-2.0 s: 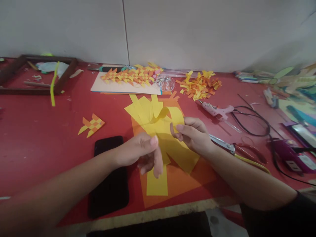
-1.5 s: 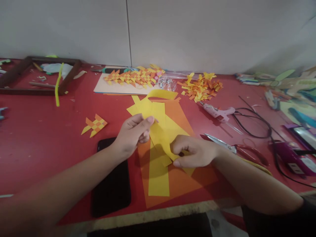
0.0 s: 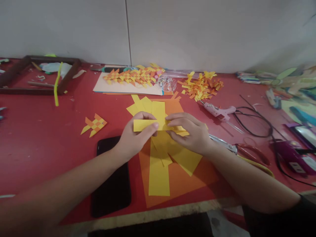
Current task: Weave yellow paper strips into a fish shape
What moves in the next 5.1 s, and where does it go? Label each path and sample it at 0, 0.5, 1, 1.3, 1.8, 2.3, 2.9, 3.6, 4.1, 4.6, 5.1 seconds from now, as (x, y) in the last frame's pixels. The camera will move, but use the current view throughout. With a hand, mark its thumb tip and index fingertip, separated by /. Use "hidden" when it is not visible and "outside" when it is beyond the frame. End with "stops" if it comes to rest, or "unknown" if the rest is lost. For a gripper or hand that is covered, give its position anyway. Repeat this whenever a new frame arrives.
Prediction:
long yellow paper strip: (170, 128) (169, 130) (171, 131) (176, 132) (180, 111) (192, 126) (198, 122) stops
left hand: (159, 124)/(154, 121) (159, 127)/(156, 124) (163, 132)/(160, 124) (161, 133)/(159, 123) (157, 122)/(154, 120) (164, 133)/(158, 130) (165, 132)/(158, 118) (165, 130)/(160, 126) (167, 131)/(158, 124) (166, 129)/(157, 128) (165, 129)/(157, 129)
right hand: (170, 129)/(170, 128) (164, 135)/(165, 132) (167, 131)/(166, 132) (168, 130)/(166, 131) (173, 131)/(174, 131) (164, 133)/(166, 139) (167, 128)/(169, 131) (167, 125)/(169, 131) (168, 125)/(169, 129) (168, 126)/(169, 132) (167, 125)/(168, 132)

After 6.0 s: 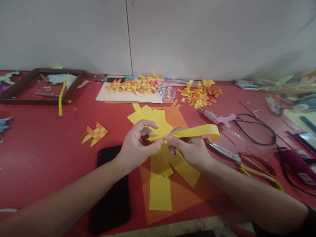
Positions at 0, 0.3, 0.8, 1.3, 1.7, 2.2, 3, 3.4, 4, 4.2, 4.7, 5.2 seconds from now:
long yellow paper strip: (197, 131) (208, 122) (198, 128) (197, 127) (195, 130) (195, 129) (196, 131) (197, 126) (194, 123) (191, 121) (190, 118) (188, 116)
left hand: (162, 140)/(156, 129) (154, 130)/(146, 120) (162, 139)/(157, 129) (161, 137)/(154, 128) (165, 142)/(157, 128) (164, 140)/(159, 134) (166, 144)/(163, 135) (165, 140)/(164, 138) (163, 140)/(163, 133) (163, 141)/(163, 134) (166, 142)/(165, 146) (168, 145)/(165, 146)
right hand: (167, 135)/(170, 141) (177, 126)/(180, 135) (167, 138)/(171, 145) (167, 136)/(170, 143) (165, 138)/(167, 143) (166, 136)/(169, 144) (166, 139)/(170, 145) (169, 137)/(172, 144) (172, 132)/(174, 140) (173, 130)/(175, 138) (171, 132)/(172, 140) (173, 128)/(175, 136)

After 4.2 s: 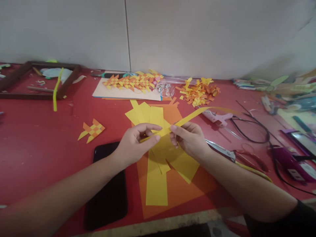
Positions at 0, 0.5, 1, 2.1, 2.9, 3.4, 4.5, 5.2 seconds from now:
long yellow paper strip: (189, 118) (187, 115) (185, 113) (181, 119) (178, 120) (176, 122) (162, 132) (167, 134)
left hand: (160, 137)/(161, 131) (163, 139)/(162, 143) (165, 141)/(162, 143) (153, 125)/(153, 127) (164, 144)/(163, 141) (163, 144)/(168, 142) (162, 144)/(165, 128) (165, 154)/(163, 127)
right hand: (170, 127)/(172, 135) (168, 129)/(169, 137) (170, 125)/(172, 133) (172, 121)/(178, 133) (166, 129)/(173, 135) (166, 128)/(174, 136) (159, 139)/(162, 143) (169, 126)/(173, 133)

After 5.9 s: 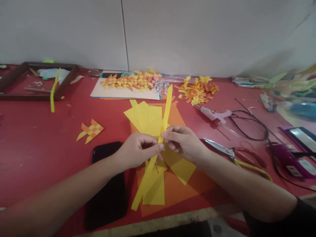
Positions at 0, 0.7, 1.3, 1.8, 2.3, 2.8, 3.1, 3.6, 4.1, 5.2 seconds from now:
long yellow paper strip: (159, 144) (155, 155) (153, 160) (149, 162) (148, 164) (142, 170) (138, 176) (142, 179) (138, 181) (131, 185)
left hand: (164, 147)/(160, 159) (165, 144)/(162, 153) (165, 145)/(162, 151) (166, 144)/(164, 151) (167, 145)/(163, 149) (167, 143)/(156, 146) (166, 139)/(162, 146) (165, 140)/(162, 148) stops
right hand: (161, 134)/(168, 138) (162, 134)/(167, 139) (165, 128)/(173, 137) (160, 135)/(169, 143) (163, 130)/(172, 138) (165, 128)/(172, 137) (162, 133)/(167, 140) (163, 130)/(171, 137) (169, 123)/(175, 132) (166, 127)/(170, 130)

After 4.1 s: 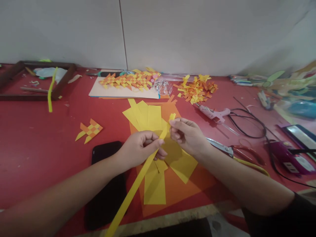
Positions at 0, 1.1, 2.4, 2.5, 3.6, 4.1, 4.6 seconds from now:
long yellow paper strip: (138, 180) (131, 184) (191, 154) (214, 171) (182, 178) (183, 174) (177, 163)
left hand: (167, 140)/(160, 146) (167, 139)/(159, 148) (155, 158)/(157, 173) (153, 139)/(155, 152) (160, 138)/(157, 141) (160, 141)/(156, 143) (148, 127)/(146, 132)
right hand: (168, 122)/(175, 131) (165, 126)/(170, 129) (187, 104)/(193, 105) (181, 107)/(186, 109) (159, 135)/(162, 137) (160, 137)/(161, 138) (161, 139)/(162, 139)

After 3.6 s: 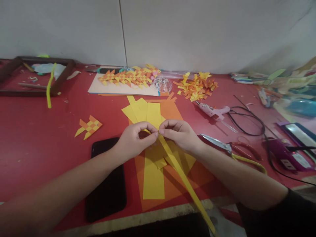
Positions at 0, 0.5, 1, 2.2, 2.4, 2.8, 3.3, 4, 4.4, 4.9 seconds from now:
long yellow paper strip: (180, 172) (181, 169) (176, 159) (156, 134) (155, 132) (134, 115) (137, 119) (139, 119) (172, 137) (176, 144)
left hand: (159, 134)/(156, 137) (159, 137)/(155, 139) (147, 124)/(145, 128) (160, 130)/(152, 134) (161, 135)/(153, 141) (140, 112)/(140, 122) (155, 123)/(149, 129) (139, 111)/(133, 124) (171, 152)/(157, 149) (147, 117)/(140, 110)
right hand: (158, 131)/(161, 134) (159, 133)/(160, 135) (160, 136)/(161, 136) (160, 135)/(161, 136) (159, 134)/(161, 135) (161, 135)/(162, 135) (160, 134)/(162, 135) (169, 127)/(169, 127) (167, 119)/(164, 133) (164, 135)/(172, 149)

